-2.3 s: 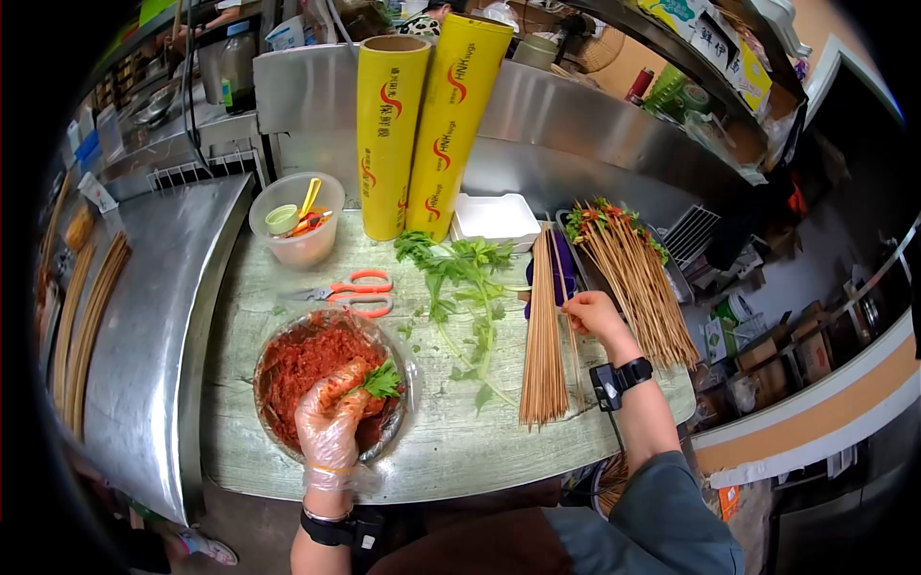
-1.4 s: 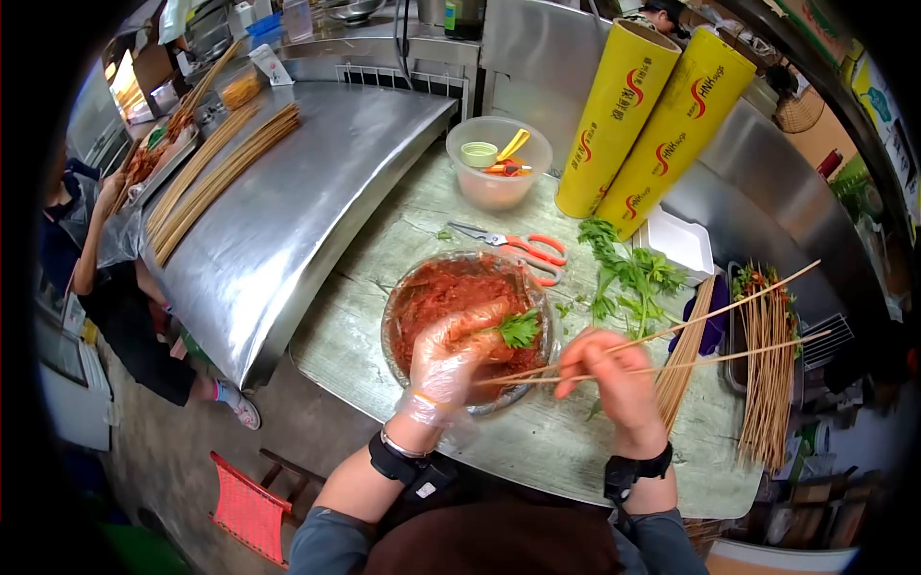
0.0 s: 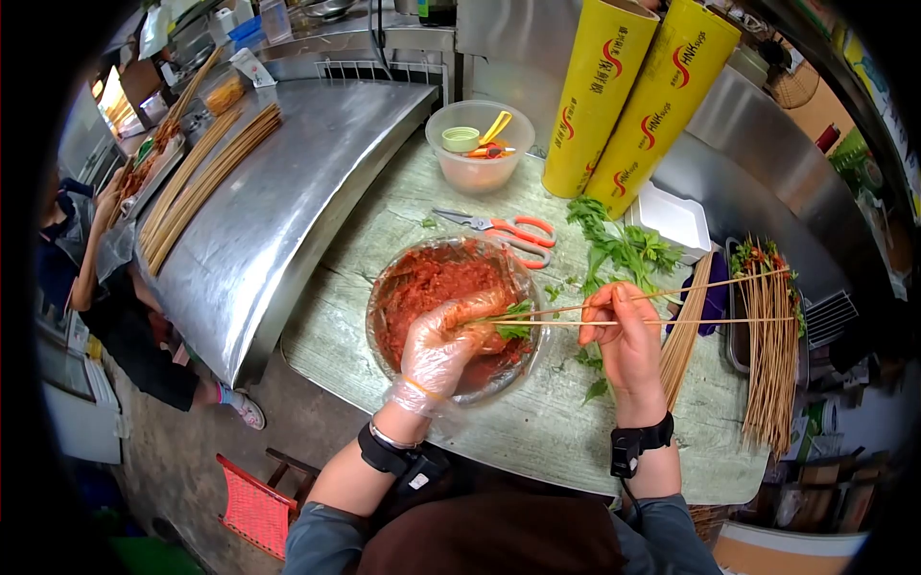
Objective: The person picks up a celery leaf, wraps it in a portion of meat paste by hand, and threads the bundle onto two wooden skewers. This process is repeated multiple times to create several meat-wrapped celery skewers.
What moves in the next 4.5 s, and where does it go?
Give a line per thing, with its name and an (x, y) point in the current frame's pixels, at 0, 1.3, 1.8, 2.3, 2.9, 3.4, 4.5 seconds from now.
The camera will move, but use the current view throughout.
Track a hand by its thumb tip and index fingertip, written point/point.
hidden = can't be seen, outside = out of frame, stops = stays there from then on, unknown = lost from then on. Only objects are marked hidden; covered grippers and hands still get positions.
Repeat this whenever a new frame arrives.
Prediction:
pair of wooden skewers: (640, 309) (639, 302) (645, 303) (656, 306) (678, 391) (645, 445) hidden
celery leaf wrapped in meat paste: (511, 321) (517, 332) (516, 331) (520, 329) (483, 283) (477, 283) hidden
left hand: (485, 330)/(494, 302) (495, 334)/(497, 305) (487, 330)/(500, 305) (493, 324)/(505, 313) (454, 294)/(464, 272) (463, 303)/(463, 279) (423, 295)/(420, 257)
right hand: (624, 287)/(599, 300) (625, 284)/(601, 298) (619, 286)/(596, 300) (614, 293)/(593, 305) (612, 350)/(589, 348) (559, 376)/(550, 367) (805, 358)/(800, 338)

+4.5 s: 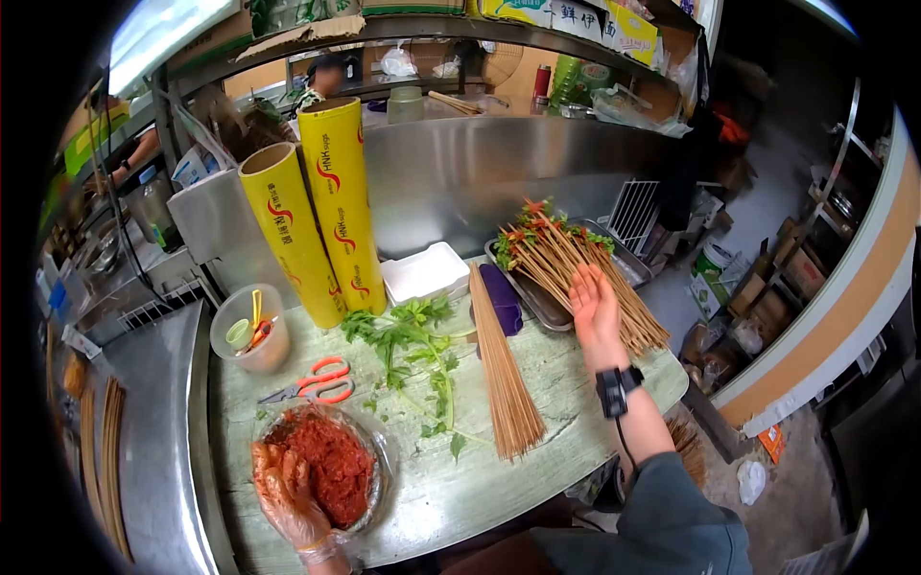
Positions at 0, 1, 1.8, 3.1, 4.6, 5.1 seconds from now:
long leafy celery stalk: hidden (392, 364) (383, 350) (366, 376) (489, 370) (489, 370)
left hand: (270, 473)/(257, 448) (280, 469)/(274, 450) (391, 476)/(393, 465) (359, 456)/(366, 447) (339, 459)/(332, 446) (338, 461)/(334, 448)
right hand: (603, 275)/(588, 265) (405, 404)/(412, 396) (379, 371)/(375, 359) (359, 433)/(355, 426) (357, 448)/(356, 438) (355, 447)/(356, 439)

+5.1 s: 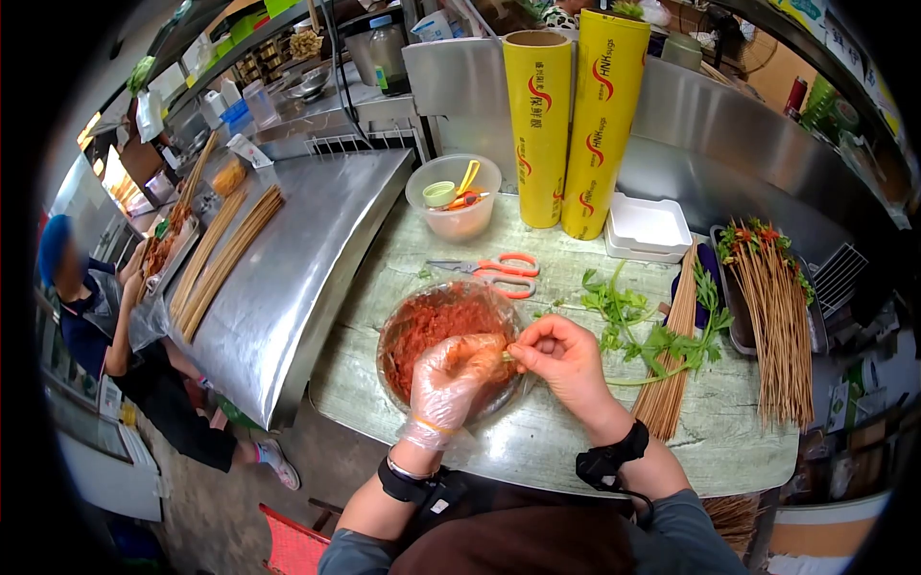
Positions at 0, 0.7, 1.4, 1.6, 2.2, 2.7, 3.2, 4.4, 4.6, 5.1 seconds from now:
long leafy celery stalk: (681, 352) (681, 352) (681, 352) (681, 352) (681, 352) (681, 352) (681, 352) (575, 336) (526, 296) (526, 296)
folded celery stem piece: (509, 356) (503, 354) (521, 332) (525, 329) (516, 339) (509, 352) (507, 362) (486, 356) stops
portion of red meat paste: hidden hidden hidden (440, 345) (432, 351) (439, 346) (487, 364) (472, 359) stops
left hand: (489, 357)/(492, 342) (486, 357)/(486, 338) (460, 364)/(473, 355) (446, 349)/(447, 346) (438, 343)/(447, 337) (452, 348)/(460, 333) (492, 366)/(501, 353) (474, 359)/(477, 344) stops
right hand: (518, 353)/(523, 345) (519, 357)/(520, 345) (543, 338)/(550, 327) (548, 335)/(554, 324) (538, 342)/(544, 332) (532, 354)/(533, 342) (517, 370)/(519, 360) (596, 292)/(604, 278) (678, 303)/(686, 303) (700, 315)/(699, 324)

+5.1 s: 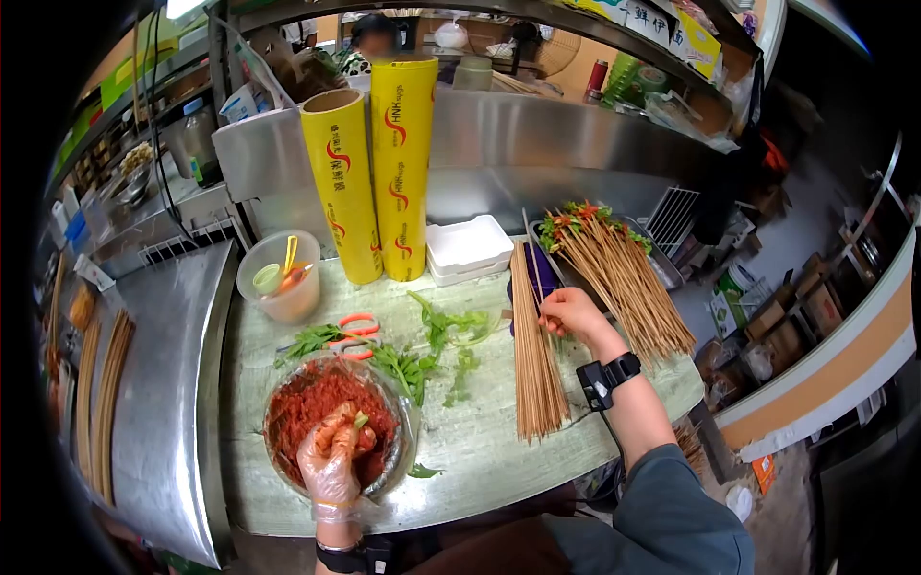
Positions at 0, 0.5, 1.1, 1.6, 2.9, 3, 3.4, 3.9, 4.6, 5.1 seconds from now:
folded celery stem piece: (360, 420) (358, 419) (313, 408) (361, 414) (326, 406) (317, 400) (314, 401) (319, 401) (335, 406) (349, 395)
portion of red meat paste: (350, 430) (349, 429) (311, 421) (350, 422) (324, 416) (316, 412) (313, 413) (316, 413) (331, 417) (347, 384)
pair of wooden skewers: (544, 309) (553, 315) (404, 356) (440, 348) (468, 361) (482, 381) (487, 434) (483, 452) (479, 476) (510, 363)
left hand: (349, 427)/(347, 411) (349, 426)/(347, 410) (302, 425)/(302, 408) (351, 428)/(351, 411) (314, 419)/(316, 398) (307, 418)/(306, 398) (306, 423)/(304, 401) (315, 420)/(308, 400) (328, 419)/(325, 402) (288, 424)/(270, 396)
right hand: (542, 307)/(544, 314) (544, 311)/(550, 321) (397, 358)/(391, 361) (426, 334)/(410, 352) (430, 355)/(413, 372) (419, 387)/(404, 398) (408, 434)/(397, 432) (398, 442)/(389, 440) (385, 452)/(373, 440) (478, 371)/(464, 371)

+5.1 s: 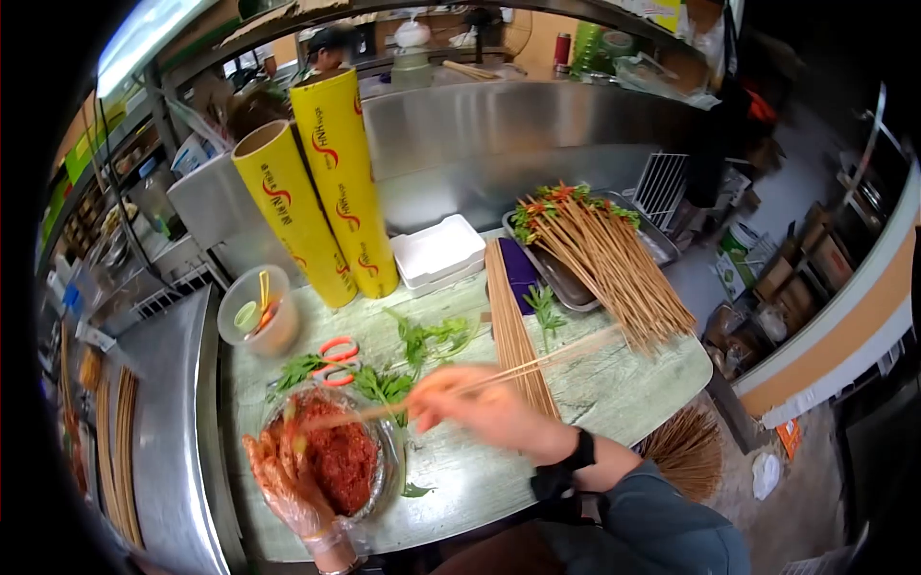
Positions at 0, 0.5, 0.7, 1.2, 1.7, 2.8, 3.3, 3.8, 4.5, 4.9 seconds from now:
small celery sprig: (450, 336) (450, 336) (450, 336) (456, 338) (433, 301) (396, 414) (395, 438) (376, 432) (377, 431) (372, 440)
left hand: (267, 462)/(251, 436) (275, 460)/(264, 436) (280, 460)/(268, 437) (284, 457)/(276, 436) (286, 457)/(281, 439) (295, 454)/(291, 438) (391, 460)/(382, 449) (359, 443)/(364, 434) (353, 455)/(341, 444) (348, 460)/(323, 435)
right hand: (425, 401)/(412, 402) (607, 240)/(590, 234) (554, 287)/(545, 289) (472, 345)/(471, 342) (418, 309)/(418, 301) (388, 399)/(375, 397) (381, 438)/(381, 428) (370, 437)/(369, 429) (364, 449)/(350, 434) (362, 449)/(355, 438)

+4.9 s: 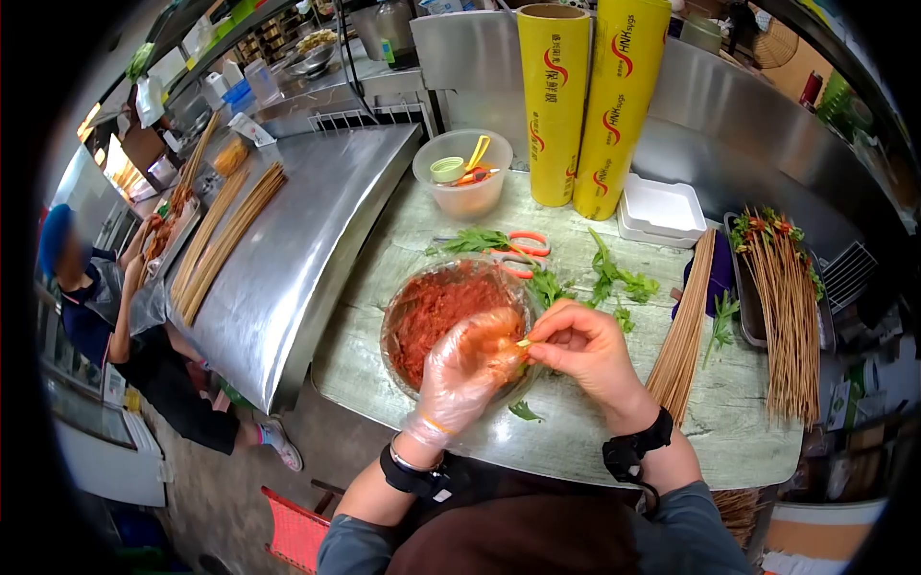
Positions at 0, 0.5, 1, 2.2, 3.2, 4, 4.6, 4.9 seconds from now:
small celery sprig: (524, 345) (550, 318) (566, 313) (565, 315) (558, 318) (549, 323) (519, 347) (527, 345)
portion of red meat paste: hidden hidden hidden (439, 302) (436, 305) (444, 323) (503, 342) (505, 348)
left hand: (512, 355)/(502, 317) (445, 340)/(446, 335) (496, 341)/(483, 336) (451, 308)/(453, 286) (444, 308)/(451, 296) (452, 317)/(460, 304) (509, 341)/(517, 323) (509, 345)/(516, 325)
right hand: (537, 351)/(539, 338) (569, 326)/(576, 311) (585, 321)/(591, 307) (584, 318)/(589, 305) (578, 322)/(582, 307) (566, 327)/(571, 313) (536, 355)/(540, 342) (547, 344)/(553, 336)

